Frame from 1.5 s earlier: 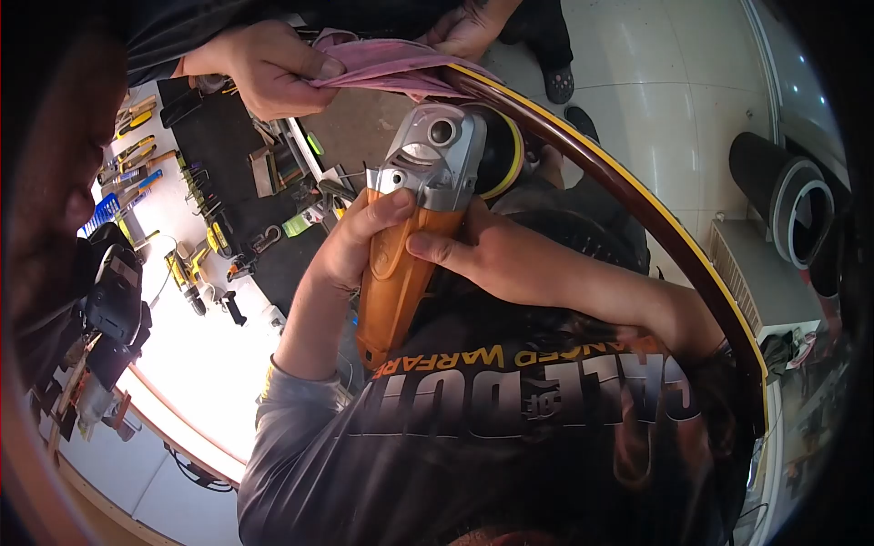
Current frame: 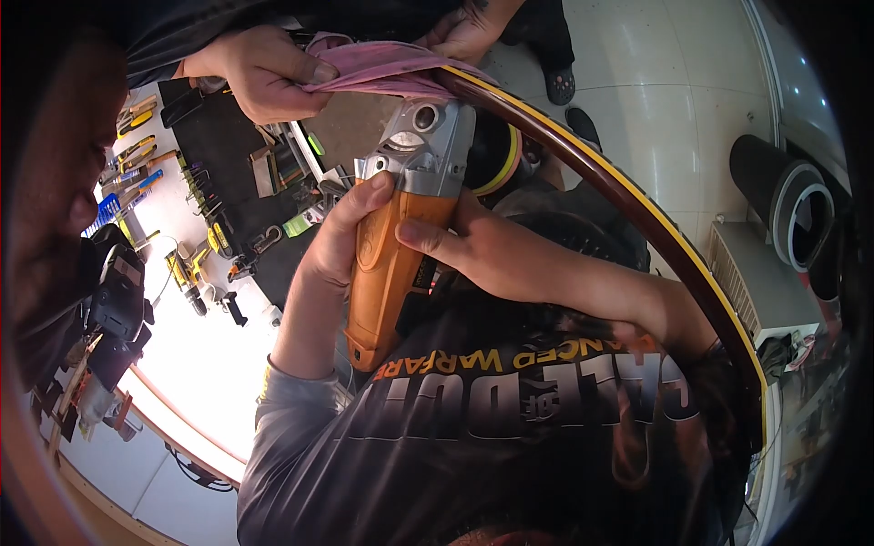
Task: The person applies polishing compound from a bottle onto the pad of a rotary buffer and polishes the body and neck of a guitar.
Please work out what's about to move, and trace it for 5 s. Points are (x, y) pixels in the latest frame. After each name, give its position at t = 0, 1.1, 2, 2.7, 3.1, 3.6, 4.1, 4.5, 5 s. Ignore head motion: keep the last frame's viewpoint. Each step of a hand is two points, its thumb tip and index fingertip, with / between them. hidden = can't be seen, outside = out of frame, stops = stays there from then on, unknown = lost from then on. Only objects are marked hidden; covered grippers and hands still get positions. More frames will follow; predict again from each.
orange rotary buffer: (407, 218) (405, 322) (465, 401) (466, 397) (462, 379) (461, 373) (461, 378) (458, 375) (456, 371)
black and yellow polishing compound bottle: hidden (370, 274) (370, 274) (387, 305) (439, 308) (443, 372) (443, 378) stops
left hand: (375, 178)/(420, 177) (386, 332)/(400, 296) (455, 416)/(464, 386) (456, 413)/(469, 386) (448, 393)/(466, 372) (444, 379)/(467, 366) (446, 382)/(466, 371) (443, 380)/(462, 367) (440, 377)/(462, 364)
right hand: (403, 234)/(416, 198) (396, 348)/(408, 306) (456, 313)/(452, 309) (382, 319)/(375, 290) (421, 316)/(430, 298) (449, 392)/(439, 353) (452, 396)/(437, 362) (454, 399)/(442, 368) (454, 396)/(438, 372)

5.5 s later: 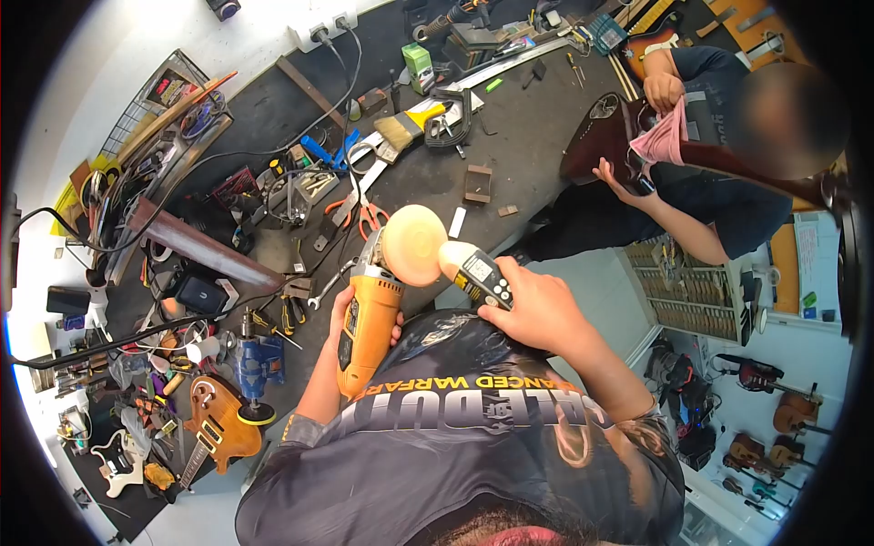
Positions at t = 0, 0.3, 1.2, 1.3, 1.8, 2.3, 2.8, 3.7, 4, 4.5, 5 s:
orange rotary buffer: (378, 298) (378, 294) (382, 295) (383, 296) (386, 291) (383, 289) (368, 286) (367, 327) (366, 330) (361, 295) (401, 267)
black and yellow polishing compound bottle: (482, 280) (483, 283) (481, 269) (479, 269) (483, 274) (482, 275) (516, 262) (450, 142) (427, 145) stops
left hand: (344, 283)/(397, 300) (345, 281)/(398, 299) (350, 279)/(400, 299) (352, 280)/(401, 300) (354, 277)/(404, 297) (351, 276)/(401, 295) (328, 278)/(384, 288) (333, 343)/(370, 320) (332, 345)/(373, 321) (329, 309)/(376, 288) (368, 277)/(409, 264)
right hand: (486, 310)/(505, 276) (486, 316)/(505, 280) (483, 302)/(502, 266) (483, 301)/(502, 267) (487, 305)/(504, 271) (486, 306)/(504, 275) (523, 300)/(524, 249) (441, 161)/(444, 129) (421, 163)/(422, 129) (593, 138)/(598, 132) (715, 435)/(710, 442)

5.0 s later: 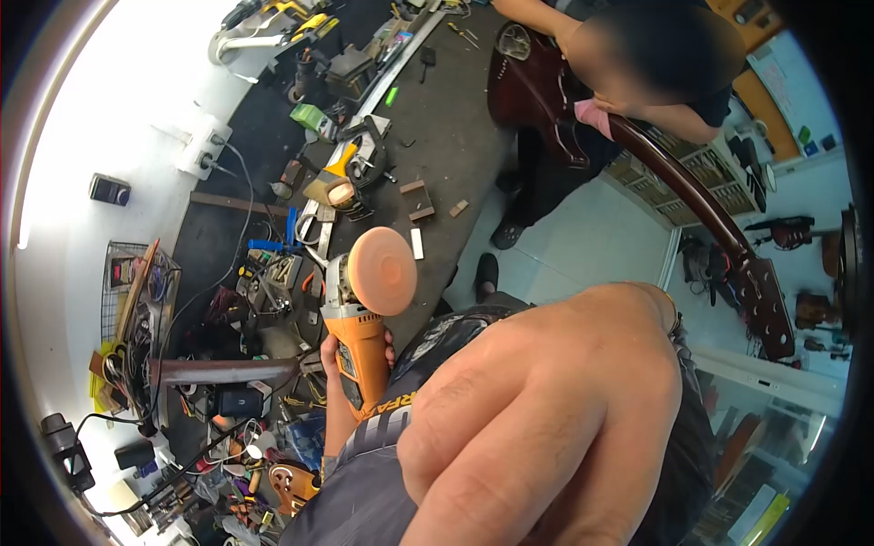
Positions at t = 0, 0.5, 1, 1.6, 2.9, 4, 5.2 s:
orange rotary buffer: (359, 325) (399, 269) (534, 173) (577, 118) (579, 112) (585, 119) (578, 107)
left hand: (332, 350)/(369, 316) (405, 303)/(407, 258) (529, 204)/(508, 154) (582, 135)/(567, 100) (585, 133)/(572, 117) (581, 132)/(570, 110) (586, 122)/(570, 116)
right hand: (554, 520)/(534, 532) (595, 395)/(591, 395) (549, 178)/(543, 147) (579, 93)/(587, 92) (587, 83)/(597, 88) (590, 80)/(598, 85) (595, 64)/(591, 83)

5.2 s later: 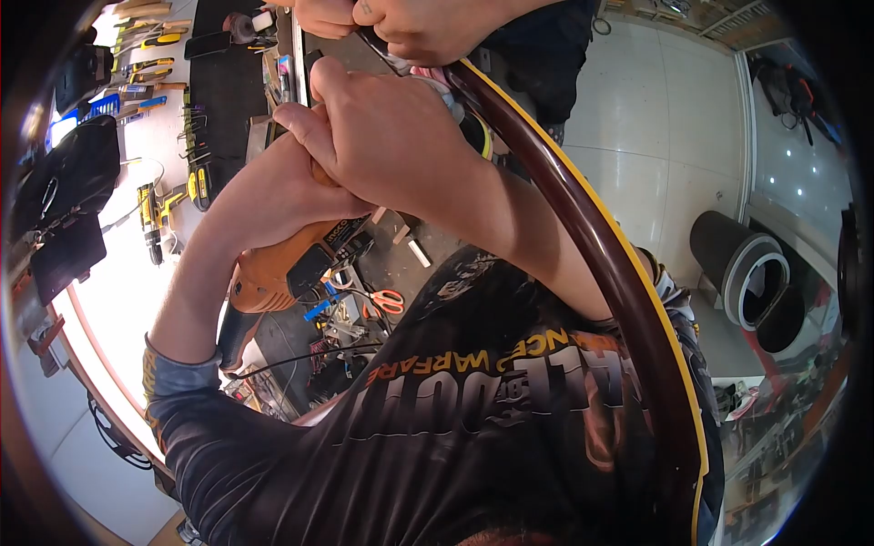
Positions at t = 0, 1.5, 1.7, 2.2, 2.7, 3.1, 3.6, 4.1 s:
orange rotary buffer: (325, 218) (347, 361) (340, 395) (372, 442) (386, 433) (416, 400) (422, 356) (416, 339)
left hand: (363, 205)/(362, 180) (372, 375)/(330, 337) (351, 403)/(313, 360) (347, 447)/(355, 418) (358, 435)/(377, 415) (398, 394)/(416, 370) (433, 353)/(421, 341) (430, 342)/(413, 336)
right hand: (283, 125)/(338, 109) (403, 435)/(387, 419) (424, 413)/(404, 378) (430, 460)/(414, 428) (442, 464)/(429, 432) (421, 428)/(422, 401) (430, 370)/(425, 357) (434, 355)/(438, 338)

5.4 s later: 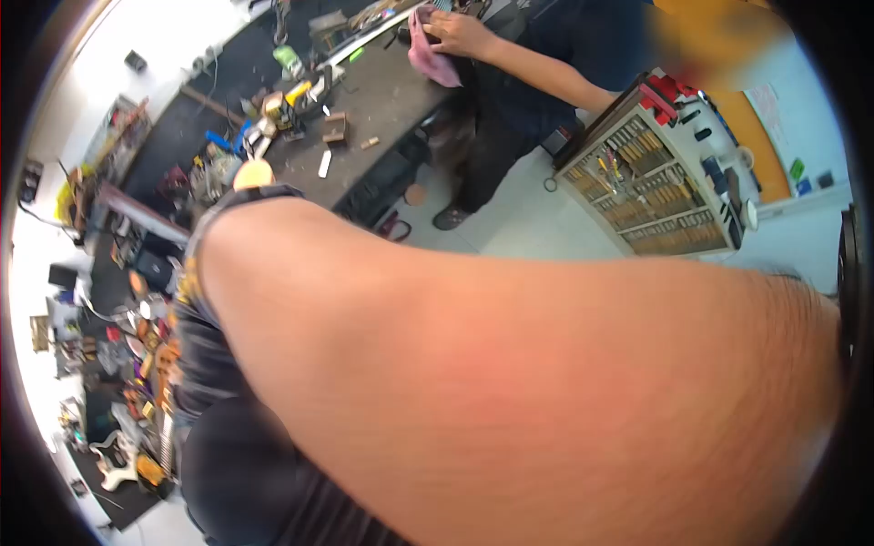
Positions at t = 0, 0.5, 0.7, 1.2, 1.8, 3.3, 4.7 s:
dark red electric guitar: (430, 13) (430, 13) (430, 13) (430, 13) (430, 13) (401, 48) (419, 78)
left hand: (543, 401)/(571, 406) (477, 272)/(486, 262) (351, 347)/(349, 345) (352, 306)/(350, 303) (361, 194)/(366, 189) (337, 92)/(360, 99) (327, 96)/(347, 99)
right hand: (515, 345)/(516, 353) (530, 355)/(530, 362) (524, 339)/(526, 346) outside outside (436, 139)/(437, 140) (454, 16)/(468, 23)

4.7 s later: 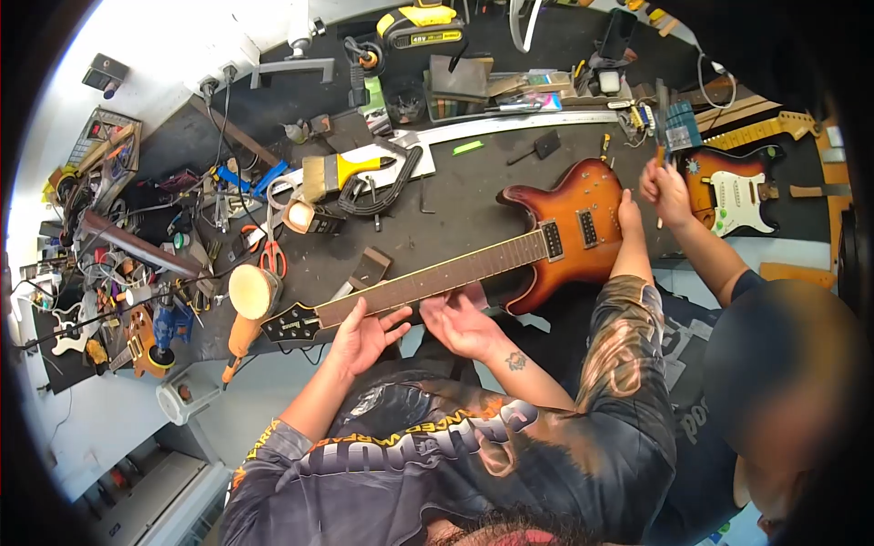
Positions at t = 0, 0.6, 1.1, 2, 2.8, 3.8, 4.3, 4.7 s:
dark red electric guitar: (512, 254) (519, 268) (522, 287) (478, 291) (479, 277) (491, 283) (475, 284) (478, 261)
left hand: (358, 296)/(389, 288) (367, 308)/(392, 293) (353, 338)/(370, 304) (341, 319)/(354, 304) (351, 296)/(361, 280) (358, 305)/(364, 306) (374, 319)/(366, 307) (381, 284)/(356, 274)
right hand: (622, 181)/(628, 193) (642, 191)/(624, 200) (674, 278)/(656, 248) (614, 274)/(605, 283) (610, 250)/(611, 264) (617, 153)/(628, 147) (450, 312)/(433, 278) (473, 291)/(460, 267)

